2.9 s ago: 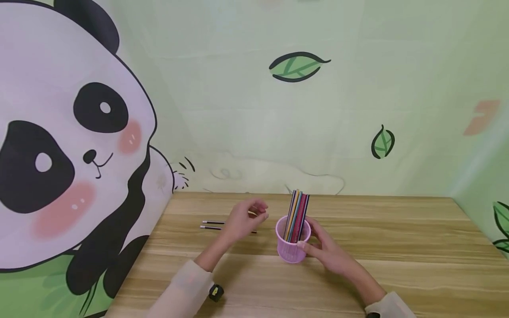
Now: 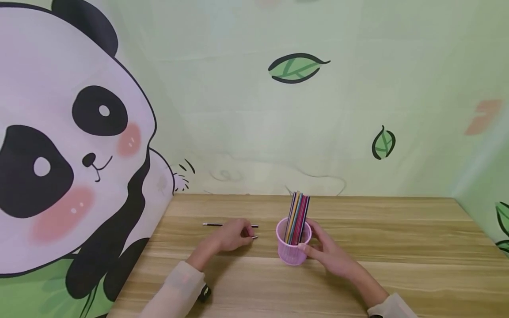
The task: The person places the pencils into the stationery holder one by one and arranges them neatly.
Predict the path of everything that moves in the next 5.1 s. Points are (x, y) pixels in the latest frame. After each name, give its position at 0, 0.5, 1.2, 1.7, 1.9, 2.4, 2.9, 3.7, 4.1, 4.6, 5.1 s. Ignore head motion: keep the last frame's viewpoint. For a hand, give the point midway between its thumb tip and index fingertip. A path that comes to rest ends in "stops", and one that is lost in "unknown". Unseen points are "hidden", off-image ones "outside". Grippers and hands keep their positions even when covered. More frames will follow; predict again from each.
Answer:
dark pencil with white eraser: (227, 244) (247, 227) (286, 216) (289, 212) (290, 215) (294, 223) (295, 223) hidden hidden hidden hidden
left hand: (250, 232) (262, 208) (283, 190) (284, 184) (288, 188) (295, 198) (295, 199) (282, 204) (262, 207) (249, 219) (246, 224)

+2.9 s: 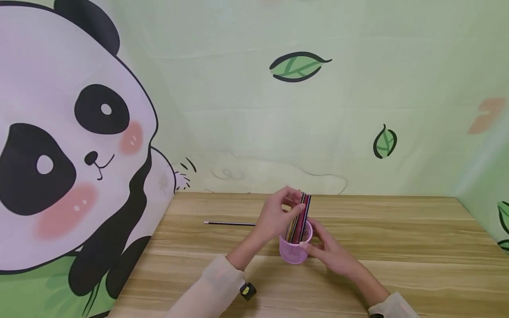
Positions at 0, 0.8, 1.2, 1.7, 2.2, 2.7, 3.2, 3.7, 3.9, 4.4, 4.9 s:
dark pencil with white eraser: (231, 223) (231, 223) (231, 223) (231, 223) (230, 228) (234, 237) (246, 227) (269, 215) (277, 210) (286, 210) (289, 214)
left hand: (296, 198) (283, 202) (263, 206) (250, 218) (247, 223) (248, 223) (261, 212) (277, 198) (279, 192) (284, 188) (286, 191)

